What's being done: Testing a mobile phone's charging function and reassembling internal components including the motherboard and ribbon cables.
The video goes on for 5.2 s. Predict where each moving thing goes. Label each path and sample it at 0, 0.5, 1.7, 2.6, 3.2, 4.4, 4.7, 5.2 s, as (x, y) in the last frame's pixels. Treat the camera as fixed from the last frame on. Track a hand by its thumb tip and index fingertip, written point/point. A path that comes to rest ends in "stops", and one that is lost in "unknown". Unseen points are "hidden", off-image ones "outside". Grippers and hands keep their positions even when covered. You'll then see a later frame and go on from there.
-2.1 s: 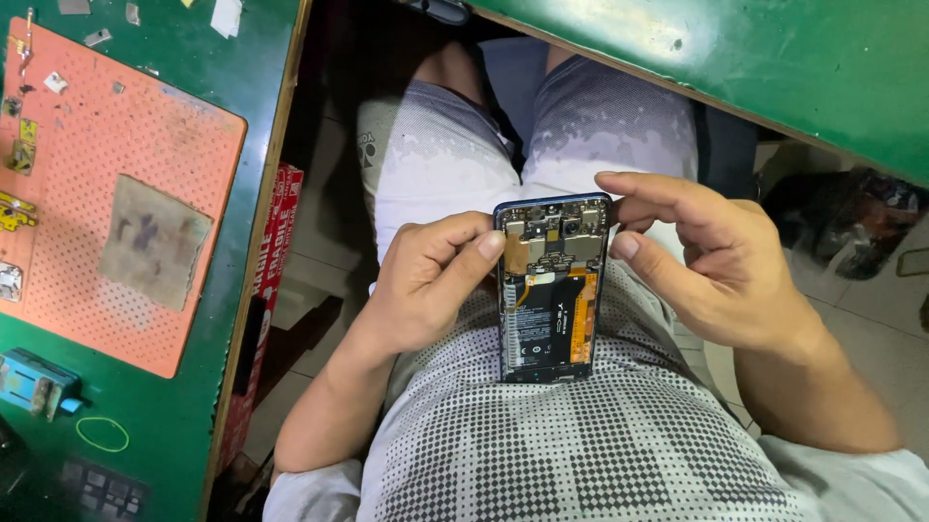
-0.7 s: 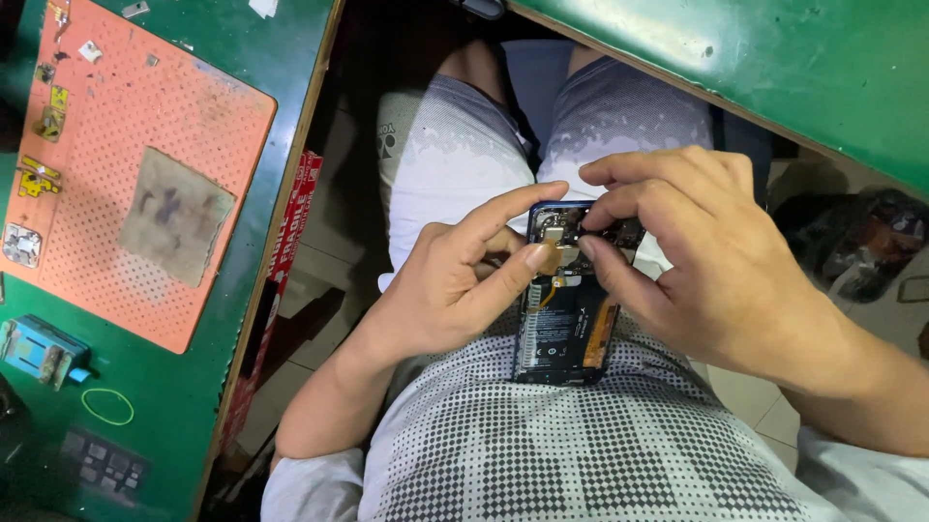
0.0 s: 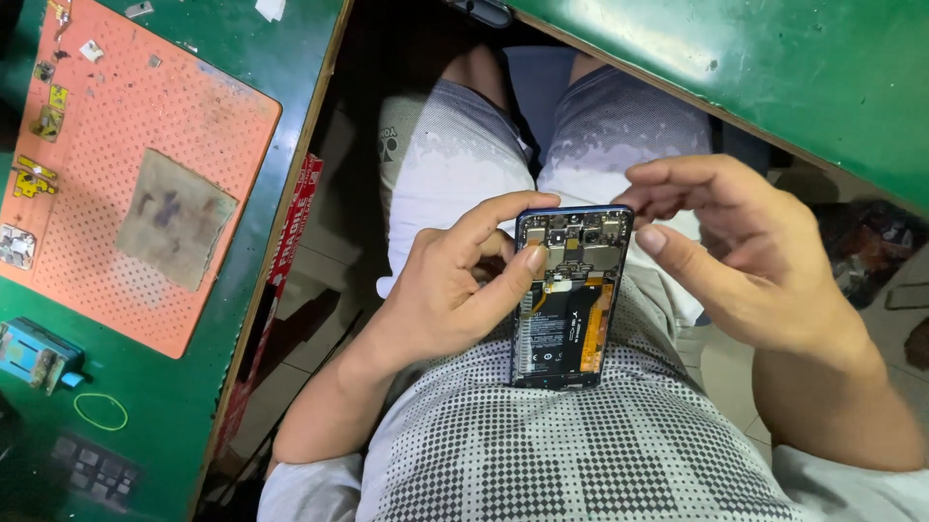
opened blue smartphone: (568, 297) (567, 297) (540, 285) (537, 284) (539, 288) (543, 296) stops
left hand: (539, 258)/(553, 203) (544, 255)/(555, 209) (538, 246)/(567, 170) (531, 252)/(568, 177) (538, 265)/(576, 184) (535, 325)/(583, 192) (556, 317)/(584, 192) (537, 324)/(589, 196)
right hand: (645, 234)/(639, 174) (610, 254)/(605, 223) (559, 345)/(560, 261) (582, 361)/(575, 264) (578, 340)/(571, 267) (563, 360)/(546, 288) (573, 375)/(552, 313) (569, 385)/(546, 306)

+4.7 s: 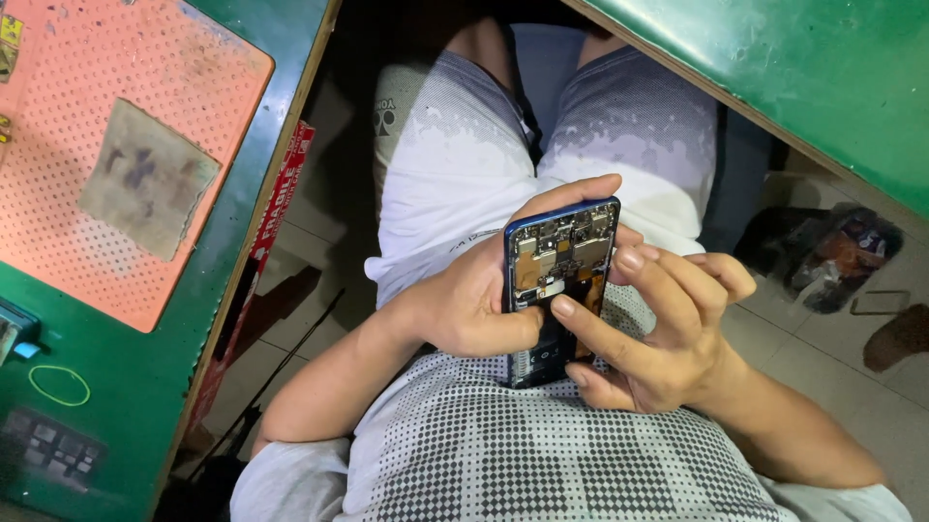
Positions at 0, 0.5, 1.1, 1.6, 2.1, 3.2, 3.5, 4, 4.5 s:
opened blue smartphone: (556, 290) (559, 291) (570, 290) (584, 296) (587, 293) (591, 297) stops
left hand: (568, 313)/(611, 183) (549, 319)/(617, 187) (557, 320)/(623, 182) (573, 328)/(646, 179) (571, 326)/(649, 184) (568, 327)/(662, 189) (569, 337)/(666, 206) (560, 331)/(663, 203) (564, 343)/(666, 219)
right hand: (581, 373)/(562, 307) (577, 383)/(556, 300) (623, 376)/(578, 290) (596, 280)/(605, 277) (615, 339)/(608, 305) (594, 362)/(580, 308) (616, 362)/(583, 304) (606, 378)/(577, 310) (617, 378)/(578, 312)

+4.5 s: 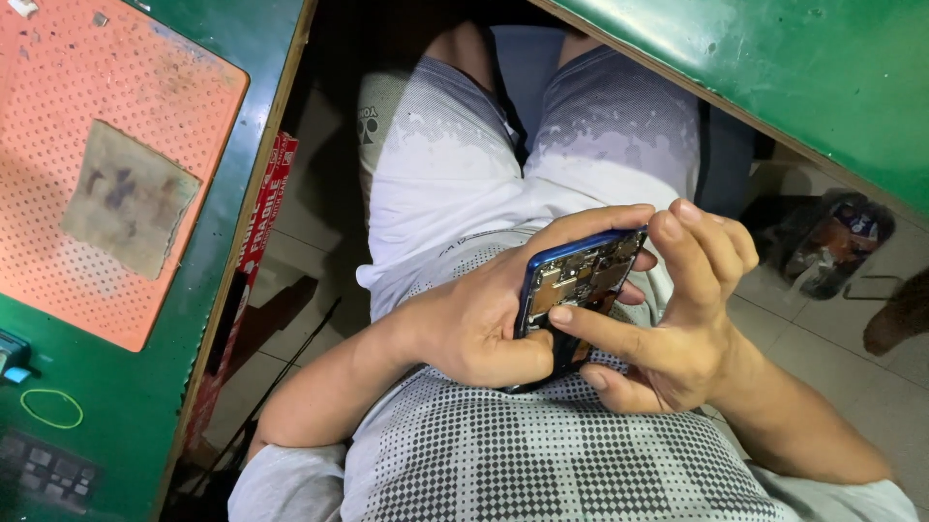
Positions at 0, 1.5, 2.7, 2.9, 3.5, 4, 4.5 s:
opened blue smartphone: (570, 304) (543, 290) (545, 287) (548, 289) (549, 292) (553, 297) (556, 299)
left hand: (546, 344)/(639, 217) (547, 275)/(589, 186) (586, 280)/(546, 205) (587, 288)/(548, 208) (590, 303)/(545, 222) (596, 308)/(554, 223) (601, 309)/(561, 229)
right hand: (600, 377)/(560, 313) (585, 361)/(566, 287) (602, 284)/(606, 261) (606, 286)/(604, 268) (603, 299)/(609, 279) (607, 300)/(617, 284) (609, 300)/(621, 283)

